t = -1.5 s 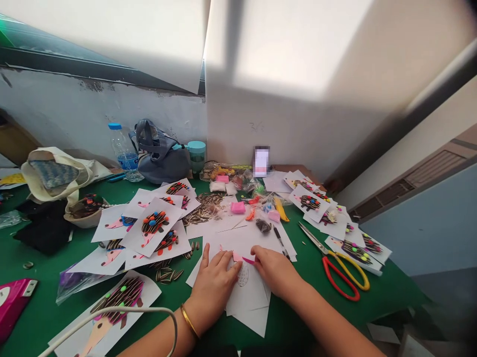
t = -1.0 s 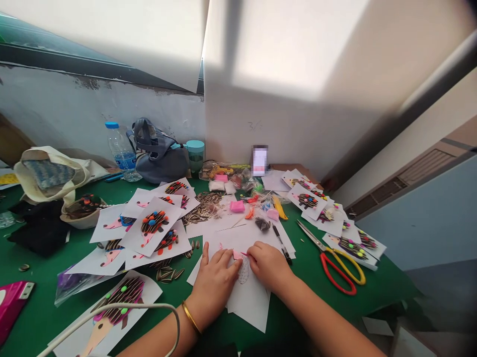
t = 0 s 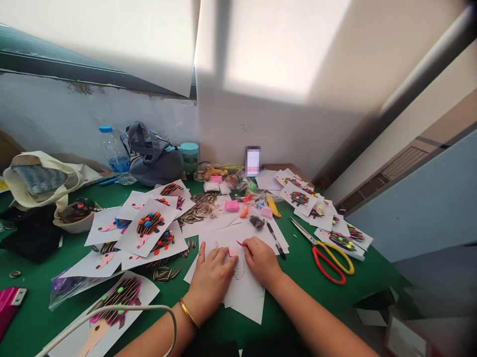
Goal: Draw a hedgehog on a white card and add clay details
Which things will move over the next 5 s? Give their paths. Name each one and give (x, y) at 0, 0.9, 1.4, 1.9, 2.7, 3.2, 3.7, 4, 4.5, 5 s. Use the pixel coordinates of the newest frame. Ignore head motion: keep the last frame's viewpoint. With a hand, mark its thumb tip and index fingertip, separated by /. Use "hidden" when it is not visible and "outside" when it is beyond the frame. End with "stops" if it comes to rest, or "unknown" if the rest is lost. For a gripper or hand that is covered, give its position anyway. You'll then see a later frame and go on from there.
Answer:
white card with hedgehog drawing and pink clay: (238, 270) (237, 268) (241, 267) (240, 267) (240, 268) (241, 266) (242, 267) (242, 265) (238, 262) (239, 260)
left hand: (232, 267)/(238, 259) (233, 271)/(236, 255) (235, 272)/(238, 256) (235, 276)/(238, 260) (236, 276)/(239, 259) (236, 277)/(239, 260) (241, 291)/(242, 271) (248, 299)/(246, 268) stops
right hand: (248, 246)/(243, 247) (250, 246)/(244, 245) (253, 254)/(247, 255) (249, 255)/(241, 253) (249, 255)/(239, 250) (252, 253)/(242, 247) (251, 251)/(242, 246) (254, 250)/(244, 244) (252, 254)/(240, 248) (250, 245)/(240, 246)

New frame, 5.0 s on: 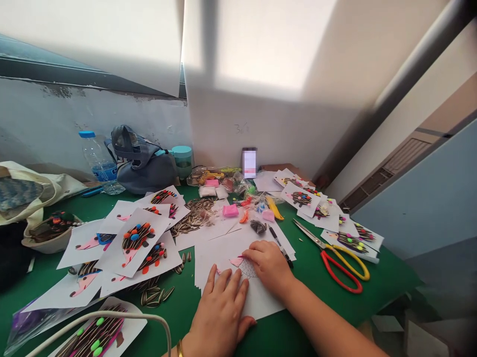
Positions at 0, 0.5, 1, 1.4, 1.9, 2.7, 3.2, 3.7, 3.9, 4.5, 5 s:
left hand: (257, 321)/(250, 282) (255, 320)/(250, 283) (255, 319)/(250, 283) (255, 318)/(250, 282) (255, 318)/(251, 282) (255, 318)/(250, 283) (256, 319)/(250, 283) (258, 323)/(249, 281) (260, 329)/(250, 283) (258, 335)/(251, 285) (257, 335)/(252, 284)
right hand: (253, 255)/(242, 256) (252, 251)/(241, 254) (250, 254)/(246, 257) (246, 253)/(243, 258) (247, 254)/(244, 257) (247, 255)/(239, 257) (245, 252)/(238, 255) (255, 254)/(251, 256) (256, 260)/(249, 257) (253, 268)/(239, 261) (252, 272)/(238, 265)

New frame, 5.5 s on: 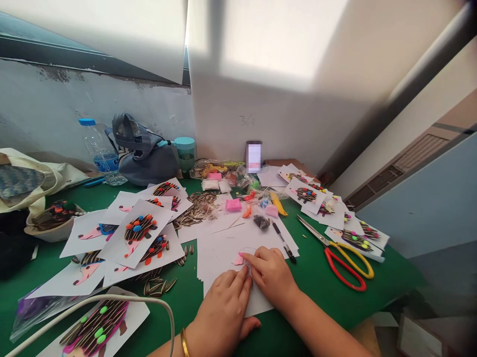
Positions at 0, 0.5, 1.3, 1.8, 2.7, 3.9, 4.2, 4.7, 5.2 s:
pink clay sculpting tool: (242, 256) (247, 249) (245, 252) (249, 246) (244, 251) (242, 250) (243, 252) (247, 244) (247, 244)
left hand: (257, 329)/(253, 280) (258, 315)/(249, 275) (256, 315)/(248, 278) (261, 306)/(252, 262) (255, 298)/(248, 262) (246, 300)/(249, 265) (246, 302)/(249, 263) (252, 290)/(243, 257) (251, 287)/(246, 257)
right hand: (253, 263)/(240, 255) (258, 248)/(250, 250) (253, 250)/(248, 253) (257, 246)/(252, 249) (254, 249)/(245, 250) (248, 244)/(244, 247) (248, 247)/(242, 249) (253, 243)/(251, 246) (252, 243)/(251, 246)

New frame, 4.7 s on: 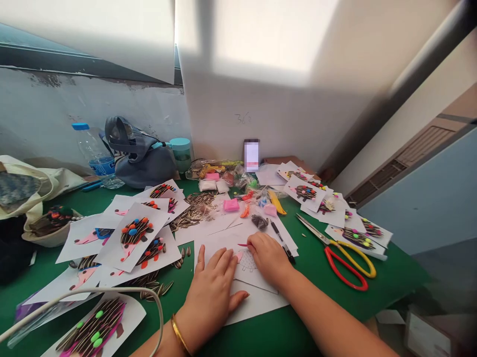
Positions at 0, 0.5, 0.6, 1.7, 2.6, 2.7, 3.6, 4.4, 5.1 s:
pink clay sculpting tool: (244, 245) (245, 245) (245, 245) (245, 245) (250, 250) (251, 248) (252, 251) (258, 263) (257, 273)
left hand: (249, 292)/(241, 259) (248, 289)/(243, 259) (247, 289)/(243, 258) (244, 287)/(241, 260) (240, 280)/(239, 263) (242, 283)/(240, 265) (249, 300)/(246, 279) (252, 305)/(250, 274) (252, 305)/(249, 275)
right hand: (251, 244)/(249, 247) (250, 244)/(249, 247) (251, 244)/(249, 247) (251, 243)/(249, 247) (252, 250)/(247, 245) (252, 248)/(248, 243) (261, 251)/(244, 240) (264, 263)/(247, 251) (266, 275)/(248, 267)

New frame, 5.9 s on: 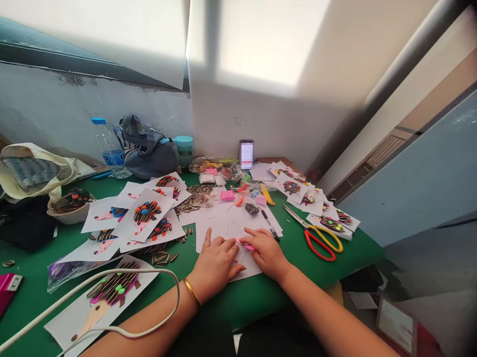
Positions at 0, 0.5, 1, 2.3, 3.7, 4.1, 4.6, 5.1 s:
pink clay sculpting tool: (248, 248) (248, 248) (247, 233) (245, 239) (241, 252) (244, 249) stops
left hand: (243, 268)/(241, 249) (243, 268)/(240, 251) (243, 269)/(239, 249) (242, 266)/(240, 248) (242, 265)/(239, 240) stops
right hand: (255, 248)/(240, 242) (254, 249)/(240, 245) (252, 234)/(244, 231) (251, 239)/(245, 239) (248, 252)/(241, 251) (251, 248)/(242, 247) stops

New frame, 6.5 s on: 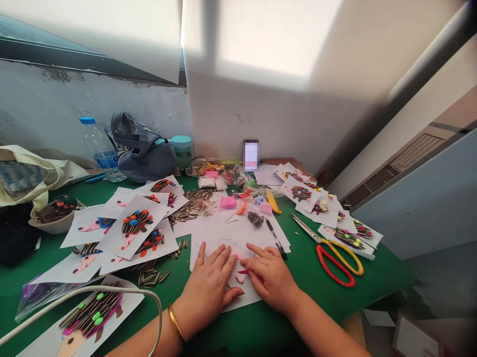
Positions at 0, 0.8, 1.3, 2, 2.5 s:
pink clay sculpting tool: (244, 272) (247, 256) (245, 252) stops
right hand: (253, 270)/(242, 269) (253, 256)/(248, 257) (250, 254)/(245, 256) (250, 251)/(245, 251) (251, 252)/(245, 251)

